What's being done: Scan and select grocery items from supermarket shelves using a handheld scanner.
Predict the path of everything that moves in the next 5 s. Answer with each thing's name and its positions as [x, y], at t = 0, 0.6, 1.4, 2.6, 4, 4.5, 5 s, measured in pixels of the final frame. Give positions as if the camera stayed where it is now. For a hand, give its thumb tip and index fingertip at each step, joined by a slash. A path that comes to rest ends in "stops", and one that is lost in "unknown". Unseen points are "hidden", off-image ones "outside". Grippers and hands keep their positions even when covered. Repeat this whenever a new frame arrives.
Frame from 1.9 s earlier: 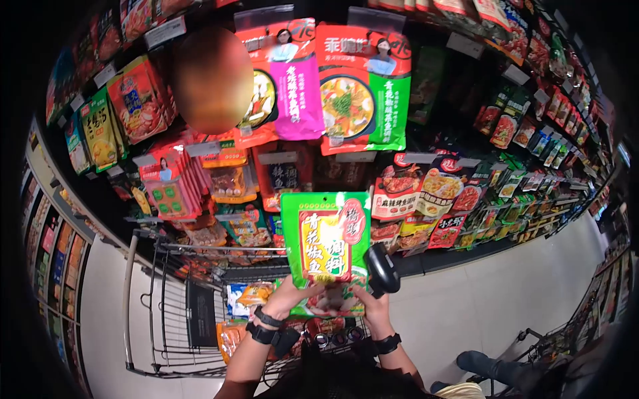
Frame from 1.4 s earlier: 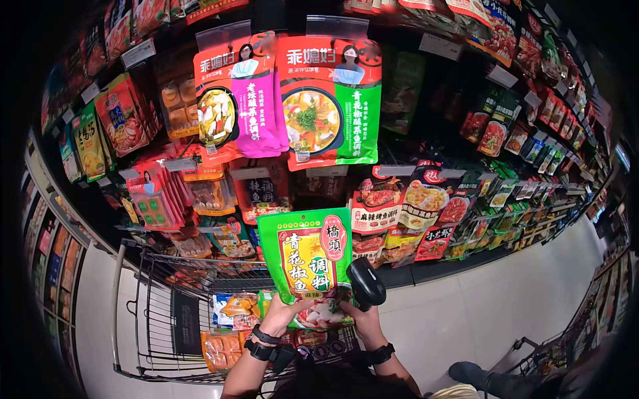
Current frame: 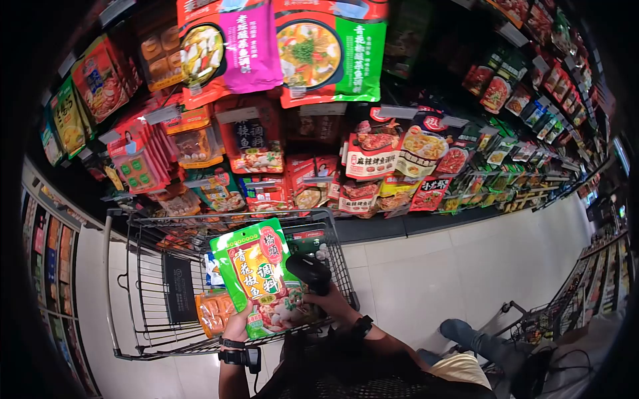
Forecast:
green seasoning packet: [262, 277] [342, 260] [326, 251] [321, 250] [379, 193] [401, 194] [410, 196]
black handheld barcode scanner: [310, 272] [391, 247] [371, 229] [366, 228] [428, 196] [444, 197] [450, 204]
left hand: [250, 299]/[255, 291] [332, 283]/[333, 277] [324, 277]/[322, 269] [320, 273]/[320, 263] [378, 223]/[370, 209] [400, 222]/[391, 209] [406, 224]/[399, 210]
right hand: [305, 296]/[304, 281] [388, 270]/[385, 258] [371, 253]/[365, 241] [365, 253]/[359, 239] [417, 216]/[419, 199] [437, 212]/[437, 202] [441, 222]/[442, 211]

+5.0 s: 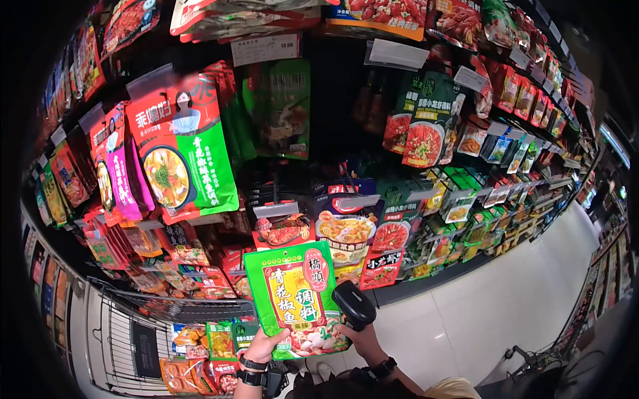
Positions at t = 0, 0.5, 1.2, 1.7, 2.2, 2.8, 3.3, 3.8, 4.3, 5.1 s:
green seasoning packet: [297, 299] [271, 322] [267, 329] [229, 373] [207, 380] [163, 391] [165, 376] [172, 359] [159, 357] [138, 334]
black handheld barcode scanner: [353, 304] [321, 327] [318, 328] [261, 350] [232, 363] [183, 387] [194, 370] [199, 361] [185, 357] [267, 363]
left hand: [288, 329]/[287, 313] [269, 348]/[267, 335] [269, 356]/[266, 344] [243, 394]/[237, 384] outside/[218, 389] outside [165, 398]/[166, 390] [176, 383]/[177, 373] [158, 376]/[159, 372] [139, 352]/[141, 344]
right hand: [336, 326]/[342, 313] [316, 346]/[318, 337] [314, 344]/[313, 334] [266, 371]/[257, 356] [237, 380]/[231, 369] outside/[185, 393] [199, 387]/[199, 377] [198, 380]/[203, 369] [183, 372]/[185, 364] [256, 368]/[265, 358]

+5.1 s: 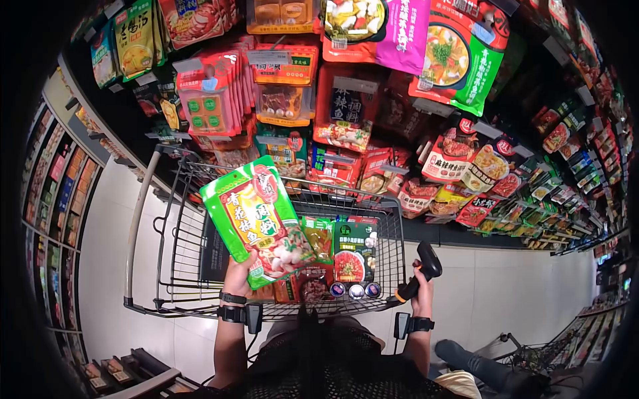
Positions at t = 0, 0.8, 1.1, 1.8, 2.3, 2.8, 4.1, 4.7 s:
green seasoning packet: [258, 221] [303, 243] [314, 238] [358, 226] [376, 247] [404, 241] [429, 228] [428, 220]
black handheld barcode scanner: [426, 263] [397, 256] [390, 256] [409, 241] [405, 255] hidden hidden [426, 259]
left hand: [256, 249]/[255, 237] [300, 267]/[295, 259] [310, 264]/[306, 254] [357, 251]/[350, 244] [386, 268]/[379, 262] [416, 262]/[403, 255] [440, 249]/[429, 242] [441, 243]/[431, 238]
right hand: [416, 267]/[420, 259] [394, 263]/[393, 258] [388, 263]/[390, 258] [408, 252]/[403, 251] [399, 270]/[394, 270] [385, 269]/[375, 265] [459, 250]/[445, 247] [430, 263]/[414, 256]

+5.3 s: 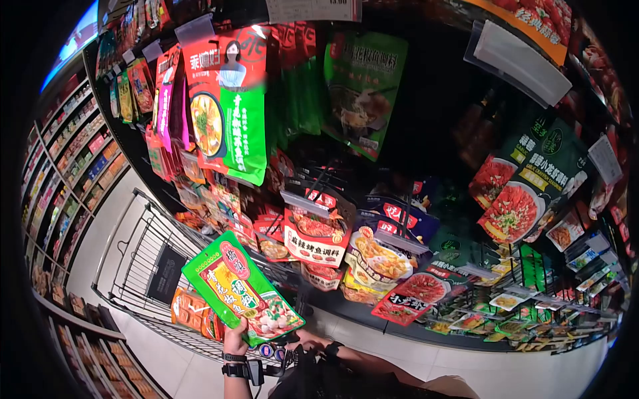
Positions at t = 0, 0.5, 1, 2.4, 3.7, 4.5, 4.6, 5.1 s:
green seasoning packet: [243, 289] [223, 301] [222, 303] [259, 292] [284, 294] [249, 324] [251, 321] [261, 304]
black handheld barcode scanner: [290, 339] [289, 339] [294, 331] [297, 317] [320, 326] [286, 355] [287, 352] [299, 340]
left hand: [243, 316]/[245, 307] [227, 328]/[226, 319] [228, 326]/[226, 317] [259, 324]/[256, 306] [283, 343]/[277, 321] [268, 366]/[265, 354] [270, 362]/[267, 350] [270, 351]/[266, 340]
right hand: [285, 344]/[282, 325] [285, 345]/[287, 338] [295, 343]/[293, 337] [301, 336]/[296, 310] [316, 351]/[309, 331] [298, 371]/[289, 352] [298, 369]/[288, 350] [302, 355]/[297, 338]

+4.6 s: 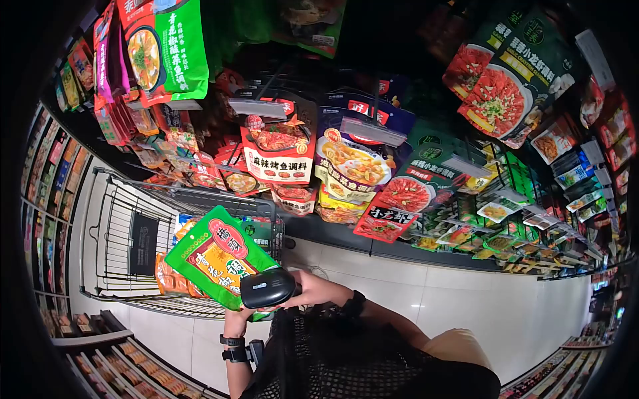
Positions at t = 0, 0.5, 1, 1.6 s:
green seasoning packet: [225, 261] [231, 238] [237, 250] [236, 243]
black handheld barcode scanner: [268, 288] [277, 270] [271, 268] [265, 263]
left hand: [257, 304]/[250, 291] [253, 292]/[246, 280] stops
right hand: [284, 306]/[269, 285] [285, 287]/[275, 268] [273, 287]/[262, 264] [269, 281]/[256, 253]

